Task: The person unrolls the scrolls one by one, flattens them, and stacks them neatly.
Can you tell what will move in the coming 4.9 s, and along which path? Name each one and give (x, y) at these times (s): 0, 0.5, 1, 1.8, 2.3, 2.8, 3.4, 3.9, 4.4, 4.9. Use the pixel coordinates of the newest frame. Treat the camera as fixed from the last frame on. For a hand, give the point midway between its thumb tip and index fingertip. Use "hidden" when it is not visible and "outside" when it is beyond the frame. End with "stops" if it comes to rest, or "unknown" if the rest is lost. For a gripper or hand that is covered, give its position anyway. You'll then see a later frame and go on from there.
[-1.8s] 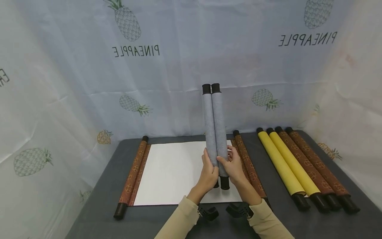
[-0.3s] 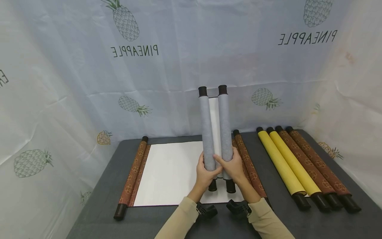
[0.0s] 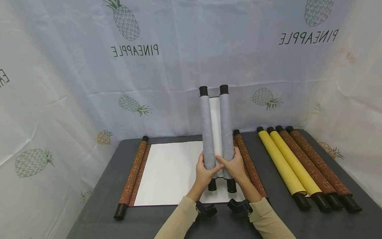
left hand: (216, 157) (211, 156) (209, 155) (204, 154) (206, 154) (206, 154) (202, 154) (199, 152) (195, 150) (195, 151)
right hand: (223, 153) (226, 151) (229, 150) (232, 150) (228, 151) (229, 152) (233, 151) (235, 149) stops

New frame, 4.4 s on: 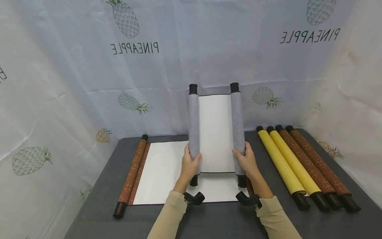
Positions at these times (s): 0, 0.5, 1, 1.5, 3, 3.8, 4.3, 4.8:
right hand: (238, 146) (237, 148) (234, 150) (237, 150) (243, 145) (242, 147) (244, 148) (247, 150)

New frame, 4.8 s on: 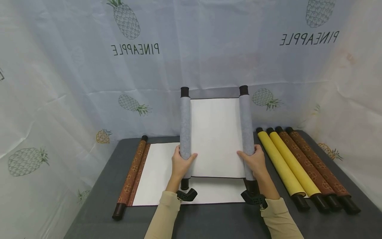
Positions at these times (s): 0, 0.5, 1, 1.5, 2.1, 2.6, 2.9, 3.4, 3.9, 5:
left hand: (190, 150) (188, 150) (187, 150) (182, 148) (180, 147) (183, 147) (185, 148) (181, 148) (180, 148) (174, 146)
right hand: (247, 151) (249, 150) (250, 147) (250, 146) (252, 148) (251, 147) (251, 147) (254, 148) (256, 146) (259, 145)

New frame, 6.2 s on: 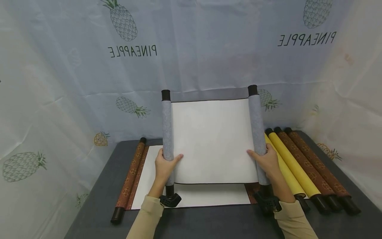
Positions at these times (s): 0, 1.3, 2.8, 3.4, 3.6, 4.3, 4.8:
left hand: (174, 153) (168, 151) (169, 152) (164, 149) (163, 149) (162, 150) (159, 149)
right hand: (257, 149) (263, 147) (265, 147) (267, 146) (267, 146) (272, 145) (272, 144)

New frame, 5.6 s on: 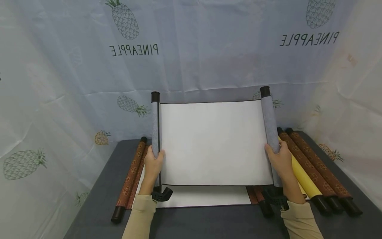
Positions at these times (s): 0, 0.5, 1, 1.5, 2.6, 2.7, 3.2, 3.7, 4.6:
left hand: (157, 148) (161, 150) (157, 150) (154, 148) (151, 147) (150, 146) (147, 147) (149, 148) (143, 148)

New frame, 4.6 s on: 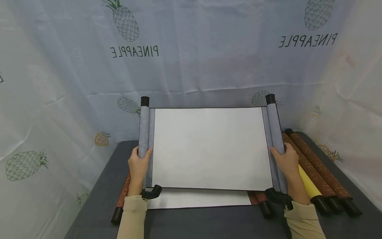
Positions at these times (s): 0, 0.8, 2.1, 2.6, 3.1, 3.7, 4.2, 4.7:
gray scroll with black end caps: (210, 148) (209, 149) (206, 157) (204, 167) (204, 171) stops
left hand: (143, 149) (142, 148) (140, 152) (139, 162) (138, 166) (142, 168) (139, 166) (141, 168)
right hand: (281, 147) (280, 145) (274, 147) (268, 154) (266, 158) (268, 161) (267, 158) (265, 161)

